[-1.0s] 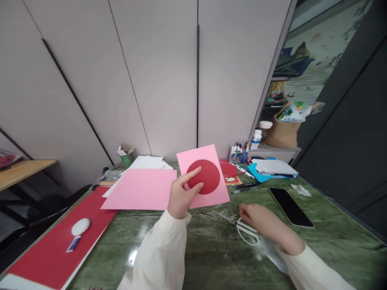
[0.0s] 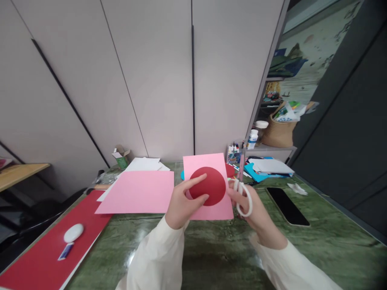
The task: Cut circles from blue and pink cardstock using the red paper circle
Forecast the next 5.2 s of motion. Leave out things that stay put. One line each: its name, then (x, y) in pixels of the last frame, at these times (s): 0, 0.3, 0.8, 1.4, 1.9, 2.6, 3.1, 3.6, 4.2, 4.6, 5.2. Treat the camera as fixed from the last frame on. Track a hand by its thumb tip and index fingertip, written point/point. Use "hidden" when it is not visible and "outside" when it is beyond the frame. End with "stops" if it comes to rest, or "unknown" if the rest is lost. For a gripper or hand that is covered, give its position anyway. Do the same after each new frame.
small pink cardstock square: (208, 186) (212, 185) (213, 189) (216, 190) (189, 176) (192, 176) (192, 177) (194, 177) (193, 177) (194, 177) (199, 180)
red paper circle: (207, 186) (212, 186) (213, 189) (216, 191) (191, 177) (193, 177) (193, 177) (195, 178) (194, 178) (195, 177) (200, 180)
white-handled scissors: (241, 184) (249, 187) (250, 186) (256, 183) (234, 198) (232, 202) (230, 202) (230, 200) stops
left hand: (205, 195)/(204, 175) (212, 195)/(209, 175) (213, 196)/(210, 176) (216, 201)/(214, 177) (193, 186)/(185, 165) (195, 186)/(187, 165) (196, 186)/(187, 165) (196, 187)/(189, 165) (195, 186)/(188, 165) (196, 185)/(187, 165) (201, 189)/(195, 168)
right hand: (226, 189)/(234, 199) (226, 191)/(237, 198) (227, 192)/(238, 201) (230, 189)/(237, 197) (226, 202)/(238, 214) (224, 207)/(236, 222) (224, 205)/(240, 221) (222, 204)/(236, 221) (220, 204)/(237, 219) (222, 203)/(233, 223) (223, 201)/(229, 221)

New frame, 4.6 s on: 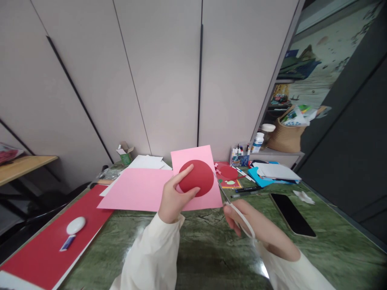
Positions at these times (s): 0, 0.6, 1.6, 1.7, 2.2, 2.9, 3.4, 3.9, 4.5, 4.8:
small pink cardstock square: (196, 178) (201, 182) (193, 177) (198, 180) (222, 195) (217, 201) (197, 185) stops
red paper circle: (197, 178) (202, 182) (194, 177) (198, 180) (222, 196) (217, 202) (198, 187) stops
white-handled scissors: (230, 204) (231, 202) (243, 206) (254, 202) (263, 191) (256, 197) (240, 200) (237, 208) stops
left hand: (198, 187)/(190, 165) (203, 191)/(198, 168) (196, 186)/(189, 164) (200, 189)/(194, 167) (220, 208)/(221, 182) (218, 199)/(215, 190) (197, 182)/(194, 176) stops
right hand: (223, 207)/(235, 228) (225, 204)/(230, 226) (242, 210)/(246, 230) (246, 200)/(247, 216) (237, 193)/(242, 199) (230, 199)/(240, 203) (229, 204)/(239, 216) (232, 218)/(246, 232) stops

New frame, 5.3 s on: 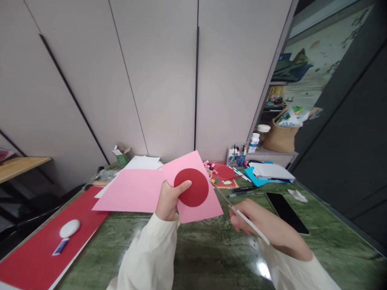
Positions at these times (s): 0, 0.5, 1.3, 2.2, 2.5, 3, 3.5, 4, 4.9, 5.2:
small pink cardstock square: (190, 186) (193, 188) (194, 188) (194, 189) (194, 189) (194, 190) (195, 192) (195, 193) (195, 195) (197, 198)
red paper circle: (191, 188) (193, 189) (195, 190) (195, 190) (195, 190) (195, 191) (196, 194) (195, 195) (195, 197) (197, 199)
white-handled scissors: (234, 209) (232, 206) stops
left hand: (191, 181)/(189, 174) (194, 182)/(191, 175) (195, 183)/(193, 176) (196, 182)/(192, 178) (196, 183)/(193, 178) (195, 184)/(192, 179) (197, 187)/(195, 182) (197, 187)/(195, 182) (198, 189)/(195, 183) (200, 192)/(199, 185)
right hand: (229, 218)/(243, 233) (226, 213)/(238, 229) (224, 212)/(237, 230) (221, 208)/(236, 226) (221, 211)/(239, 226) (221, 212)/(240, 225) (221, 209)/(238, 225) (221, 211)/(240, 223) (226, 214)/(243, 222) (227, 214)/(244, 223)

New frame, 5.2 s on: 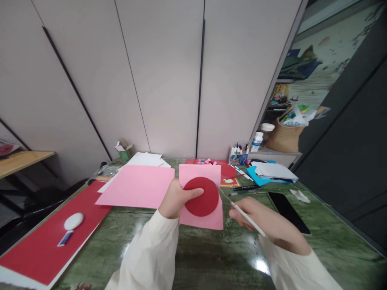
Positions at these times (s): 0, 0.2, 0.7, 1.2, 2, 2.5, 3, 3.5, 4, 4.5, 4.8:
small pink cardstock square: (201, 196) (201, 197) (201, 197) (200, 199) (201, 197) (215, 204) (215, 199) (218, 197) (210, 194) (202, 189) (202, 189)
red paper circle: (201, 197) (201, 198) (201, 198) (200, 200) (201, 197) (215, 203) (214, 199) (217, 197) (210, 194) (202, 188) (202, 188)
white-handled scissors: (233, 204) (233, 204) (233, 204) (234, 205) (240, 206) (251, 189) (255, 191) (262, 191) (258, 186) (273, 183) (248, 203)
left hand: (204, 189)/(202, 183) (204, 191)/(203, 184) (204, 192)/(203, 183) (204, 193)/(203, 186) (204, 191)/(202, 184) (216, 196)/(214, 185) (217, 194)/(212, 184) (215, 196)/(212, 179) (210, 194)/(210, 179) (202, 188)/(200, 171) (202, 188)/(198, 170)
right hand: (230, 212)/(248, 222) (229, 211)/(246, 221) (230, 213)/(246, 221) (231, 214)/(248, 223) (236, 216)/(251, 224) (229, 196)/(232, 201) (228, 194)/(235, 201) (231, 191)/(234, 198) (236, 190)/(240, 200) (253, 189)/(249, 184) (252, 214)/(245, 213)

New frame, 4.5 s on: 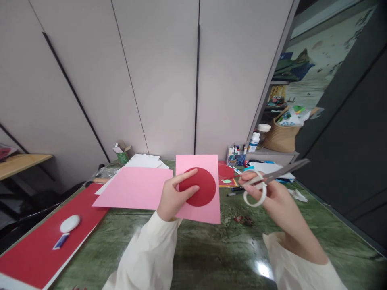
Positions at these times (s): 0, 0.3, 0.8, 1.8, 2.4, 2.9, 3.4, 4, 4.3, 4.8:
small pink cardstock square: (197, 188) (197, 188) (201, 192) (203, 196) (202, 196) (202, 197) (202, 198) (204, 201) stops
red paper circle: (197, 187) (197, 187) (201, 191) (203, 196) (202, 196) (202, 197) (201, 198) (204, 201) stops
white-handled scissors: (266, 180) (241, 200) (238, 201) (238, 201) (237, 200) (237, 201) stops
left hand: (197, 186)/(195, 170) (197, 186)/(193, 169) (200, 191)/(199, 174) (203, 195)/(205, 179) (202, 196)/(206, 179) (202, 196)/(206, 180) (201, 198)/(206, 181) (204, 202)/(210, 186) stops
right hand: (247, 186)/(244, 182) (245, 210)/(239, 210) (239, 209)/(235, 218) (237, 207)/(232, 215) (235, 205)/(236, 218) (237, 207)/(238, 220) (238, 207)/(240, 221) (235, 209)/(236, 219) (235, 208)/(235, 217) (235, 209)/(237, 220)

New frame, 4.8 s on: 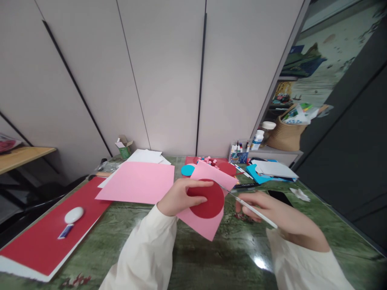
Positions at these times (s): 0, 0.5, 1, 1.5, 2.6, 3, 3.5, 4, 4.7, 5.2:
small pink cardstock square: (206, 199) (206, 203) (207, 209) (207, 208) (204, 214) (205, 217) (205, 218) (205, 219) (204, 222) (204, 224)
red paper circle: (206, 199) (206, 202) (208, 208) (208, 208) (205, 214) (206, 216) (206, 218) (206, 219) (206, 222) (206, 225)
white-handled scissors: (239, 201) (241, 202) (243, 205) (241, 204) (241, 208) (242, 211) (242, 211) (242, 212) stops
left hand: (206, 200)/(213, 184) (207, 204)/(214, 187) (207, 208)/(217, 194) (207, 209)/(218, 194) (204, 215)/(217, 201) (206, 218)/(220, 205) (206, 219)/(220, 206) (205, 222)/(220, 208) (206, 224)/(221, 211) (206, 226)/(222, 215)
right hand: (239, 206)/(241, 217) (243, 210)/(245, 220) (244, 214)/(245, 221) (244, 215)/(245, 222) (246, 219)/(256, 227) (243, 220)/(252, 228) (244, 221)/(254, 229) (244, 221)/(258, 230) (243, 221)/(254, 231) (244, 221)/(259, 231)

